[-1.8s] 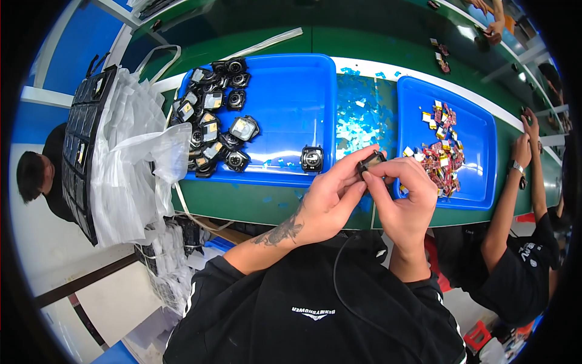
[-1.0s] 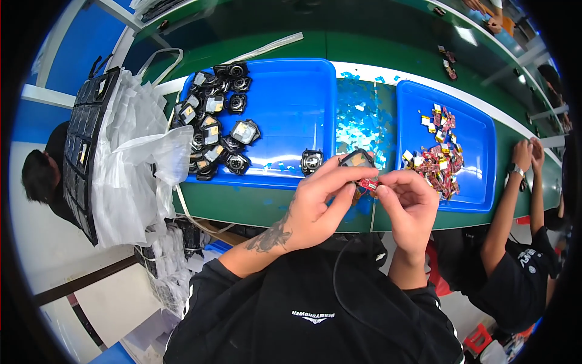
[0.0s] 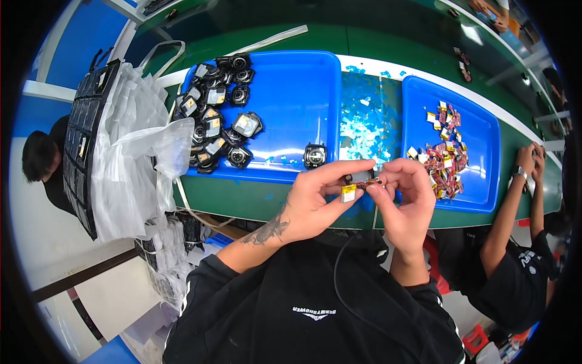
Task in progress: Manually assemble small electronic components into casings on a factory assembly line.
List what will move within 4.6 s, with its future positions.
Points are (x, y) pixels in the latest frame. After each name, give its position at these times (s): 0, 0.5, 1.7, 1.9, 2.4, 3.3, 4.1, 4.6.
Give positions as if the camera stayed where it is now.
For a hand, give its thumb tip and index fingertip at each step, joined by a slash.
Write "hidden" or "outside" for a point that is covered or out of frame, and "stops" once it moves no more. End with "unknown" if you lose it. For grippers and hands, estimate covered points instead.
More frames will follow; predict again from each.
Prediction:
black watch casing: (360, 176) (360, 174) (352, 176) (384, 145) (395, 51) (440, 57) stops
black watch casing: (315, 156) (315, 156) (315, 156) (315, 156) (311, 155) (339, 163) (387, 144) (356, 144)
red circuit board with battery: (366, 184) (362, 183) (349, 186) (383, 156) (391, 52) (439, 59) stops
red circuit board with battery: hidden hidden hidden hidden hidden hidden (409, 181) (376, 174)
left hand: (354, 193)/(369, 163) (359, 190)/(362, 151) (360, 192)/(358, 152) (319, 164)/(321, 138) (310, 167)/(307, 154) (319, 154)/(340, 151) (401, 182)/(398, 172) (371, 166)/(373, 163)
right hand: (369, 188)/(386, 165) (366, 184)/(383, 151) (366, 184)/(375, 161) (397, 150)/(405, 127) (394, 56)/(403, 49) (413, 157)/(420, 145) (409, 167)/(418, 162) (397, 156)/(394, 138)

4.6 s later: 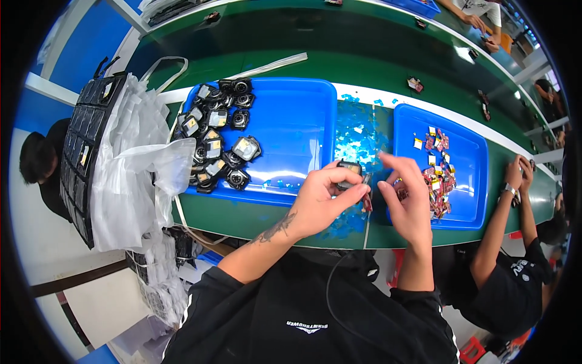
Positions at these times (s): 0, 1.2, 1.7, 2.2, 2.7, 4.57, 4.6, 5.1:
black watch casing: (349, 170) (355, 176) (354, 187) (348, 179) (347, 194) (333, 199) (331, 199) (396, 77)
red circuit board with battery: (367, 198) (351, 194) (347, 210) (369, 207) (355, 212) (341, 200) (340, 199) (391, 75)
left hand: (363, 190)/(365, 188) (354, 192)/(360, 159) (351, 198)/(361, 167) (348, 197)/(364, 179) (342, 209)/(355, 193) (343, 206)/(347, 170) (343, 206)/(345, 168) (244, 157)/(234, 143)
right hand: (387, 181)/(385, 164) (360, 183)/(362, 178) (363, 184)/(380, 177) (368, 199)/(378, 195) (360, 217)/(365, 204) (349, 202)/(362, 178) (348, 202)/(361, 176) (384, 82)/(395, 70)

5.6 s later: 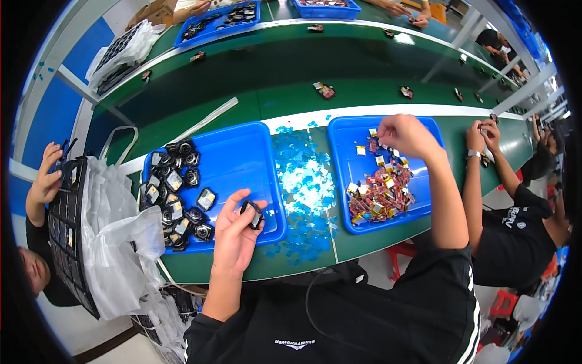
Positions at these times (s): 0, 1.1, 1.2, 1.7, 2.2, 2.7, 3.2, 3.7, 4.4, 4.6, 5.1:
black watch casing: (252, 215) (306, 200) (303, 204) (302, 213) (290, 211) (279, 212) (279, 201) (294, 204) (306, 215) (305, 213) (291, 202)
red circuit board with battery: hidden (353, 214) (355, 214) (334, 228) (322, 221) (307, 218) (313, 212) (303, 220) (306, 233) (307, 233) (303, 227)
left hand: (249, 206)/(247, 192) (337, 235)/(328, 221) (333, 238)/(325, 226) (326, 233)/(324, 225) (317, 230)/(313, 223) (306, 223)/(303, 216) (286, 209)/(271, 173) (299, 221)/(295, 185) (304, 229)/(306, 195) (303, 225)/(300, 189) (290, 216)/(303, 199)
right hand: (384, 141)/(384, 137) (339, 222)/(335, 204) (339, 223)/(337, 207) (335, 217)/(335, 217) (327, 215)/(324, 215) (321, 198)/(311, 179) (321, 204)/(314, 195) (306, 212)/(304, 207) (311, 214)/(321, 212) (313, 213)/(324, 194) (311, 232)/(314, 216)

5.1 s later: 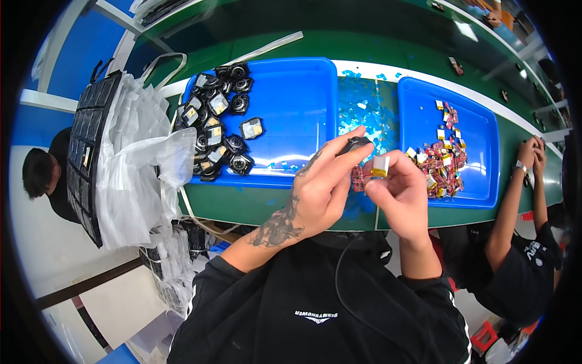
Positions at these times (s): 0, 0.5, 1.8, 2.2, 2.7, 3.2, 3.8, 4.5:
black watch casing: (356, 146) (350, 160) (355, 178) (349, 183) (347, 177) (356, 54) (391, 39) (391, 39)
black watch casing: (252, 128) (252, 128) (252, 128) (252, 128) (252, 128) (255, 128) (293, 140) (337, 131)
red circuit board with battery: (359, 178) (361, 180) (365, 193) (354, 191) (339, 184) (352, 56) (390, 40) (390, 40)
left hand: (347, 163)/(368, 146) (353, 181)/(360, 159) (358, 202)/(360, 193) (356, 199)/(368, 166) (355, 188)/(360, 154) (254, 135)/(247, 113) (299, 144)/(301, 132) (361, 163)/(365, 138)
right hand: (365, 187)/(372, 169) (374, 184)/(366, 182) (373, 198)/(385, 177) (368, 191)/(383, 170) (363, 187)/(376, 159) (374, 61)/(375, 45) (442, 84)/(442, 83) (446, 132)/(446, 126)

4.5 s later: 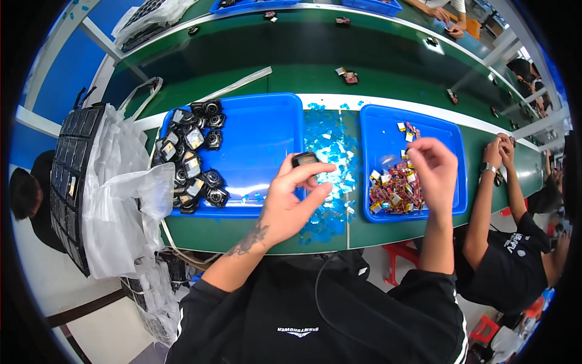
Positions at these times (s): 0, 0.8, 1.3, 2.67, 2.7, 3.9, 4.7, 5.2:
black watch casing: (306, 162) (324, 194) (305, 174) (307, 188) (304, 185) (305, 195) (305, 200) (294, 197)
red circuit board with battery: (411, 157) (341, 198) (326, 191) (308, 210) (307, 214) (316, 210) (301, 205) (293, 202)
left hand: (329, 189)/(332, 167) (335, 209)/(335, 202) (320, 192)/(328, 173) (322, 201)/(323, 163) (321, 198)/(319, 159) (318, 214)/(324, 201) (320, 211)/(327, 182) (318, 208)/(313, 169)
right hand: (409, 152)/(409, 146) (343, 184)/(337, 180) (341, 187)/(339, 177) (331, 192)/(341, 179) (328, 193)/(339, 176) (340, 202)/(339, 203) (329, 205)/(340, 186) (323, 200)/(330, 174)

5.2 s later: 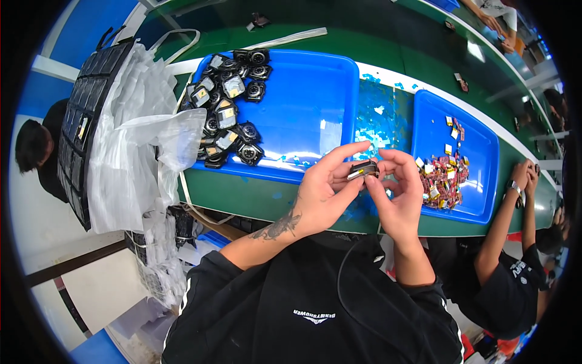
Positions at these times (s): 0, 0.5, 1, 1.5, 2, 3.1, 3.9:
black watch casing: (364, 169) (399, 42) (433, 52) stops
black watch casing: (248, 133) (248, 133) (276, 124) (342, 135) (358, 147) (358, 158) (369, 170)
red circuit board with battery: (360, 175) (395, 41) (433, 52) stops
red circuit board with battery: hidden hidden hidden (456, 138) (443, 164) (383, 177) (367, 185)
left hand: (363, 185)/(364, 143) (248, 150)/(252, 127) (272, 137)/(276, 114) (319, 128)/(341, 122) (363, 153)/(365, 126) (377, 187)/(378, 178) (365, 176)/(368, 158)
right hand: (368, 179)/(381, 152) (389, 55)/(399, 45) (450, 83)/(450, 80) (458, 149)/(463, 147) (443, 171)/(445, 154) (390, 170)/(391, 144) (375, 182)/(375, 175)

